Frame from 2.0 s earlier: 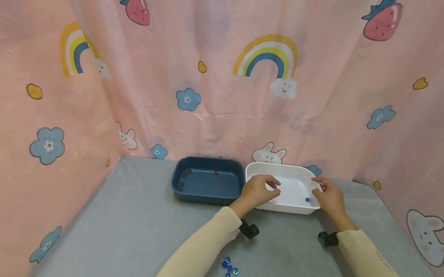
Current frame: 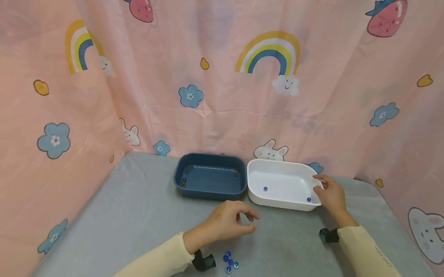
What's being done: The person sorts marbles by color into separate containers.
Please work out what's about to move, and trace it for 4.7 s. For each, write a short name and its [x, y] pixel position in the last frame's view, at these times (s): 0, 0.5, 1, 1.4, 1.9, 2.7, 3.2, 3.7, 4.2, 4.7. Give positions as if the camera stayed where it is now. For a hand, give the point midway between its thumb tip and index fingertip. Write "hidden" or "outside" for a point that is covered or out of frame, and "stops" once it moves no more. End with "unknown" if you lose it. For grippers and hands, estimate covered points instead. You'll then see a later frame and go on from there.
dark blue glass marble: [225, 259] [225, 259] [225, 259] [225, 259] [226, 257] [226, 256] [226, 257] [226, 256] [225, 257] [224, 249]
left hand: [262, 221] [251, 231] [242, 244] [233, 253] [231, 256] [233, 258] [233, 257] [233, 259] [231, 257] [231, 250]

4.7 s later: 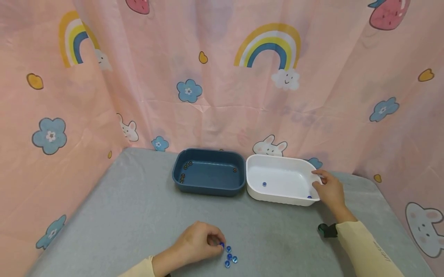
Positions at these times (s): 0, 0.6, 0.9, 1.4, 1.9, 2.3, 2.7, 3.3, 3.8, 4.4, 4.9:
dark blue glass marble: [223, 245] [225, 230] [227, 223] [234, 207] [241, 195] [248, 184] [257, 183] [268, 176] [275, 174] [273, 178] [274, 179]
left hand: [230, 245] [232, 230] [234, 222] [241, 207] [249, 195] [256, 185] [264, 182] [275, 175] [281, 175] [279, 180] [280, 179]

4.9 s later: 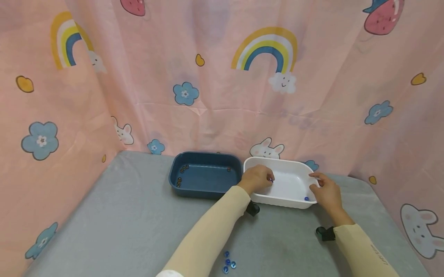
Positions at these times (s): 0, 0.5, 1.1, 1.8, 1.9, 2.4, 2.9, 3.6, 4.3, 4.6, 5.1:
left hand: [277, 182] [277, 184] [277, 184] [279, 185] [278, 185] [282, 181] [284, 180] [284, 183] [275, 196] [269, 198] [259, 206]

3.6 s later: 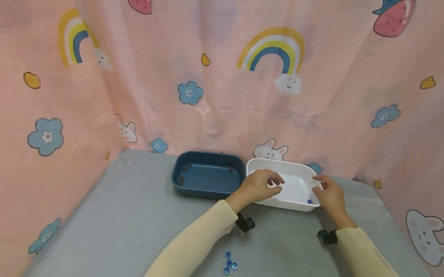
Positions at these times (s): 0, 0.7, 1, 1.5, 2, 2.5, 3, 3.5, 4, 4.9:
left hand: [287, 186] [278, 198] [272, 200] [262, 208] [251, 215] [244, 232] [239, 246] [236, 251] stops

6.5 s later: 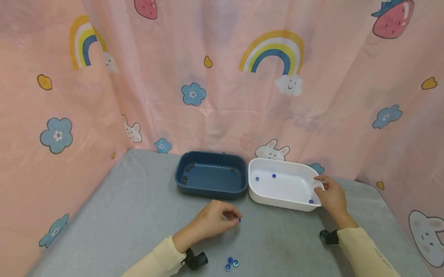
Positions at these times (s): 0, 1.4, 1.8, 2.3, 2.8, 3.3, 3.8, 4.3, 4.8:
light blue glass marble: [239, 220] [254, 194] [258, 186] [263, 180] [267, 180] [271, 182] [275, 185] hidden hidden
left hand: [245, 219] [261, 194] [264, 187] [269, 181] [273, 181] [278, 182] [281, 185] [279, 190] [276, 189]

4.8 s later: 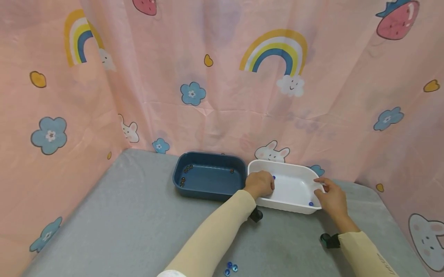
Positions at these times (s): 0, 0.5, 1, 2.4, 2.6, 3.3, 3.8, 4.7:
left hand: [276, 191] [280, 188] [284, 183] [275, 190] [275, 197] [261, 227] [242, 254] [236, 261]

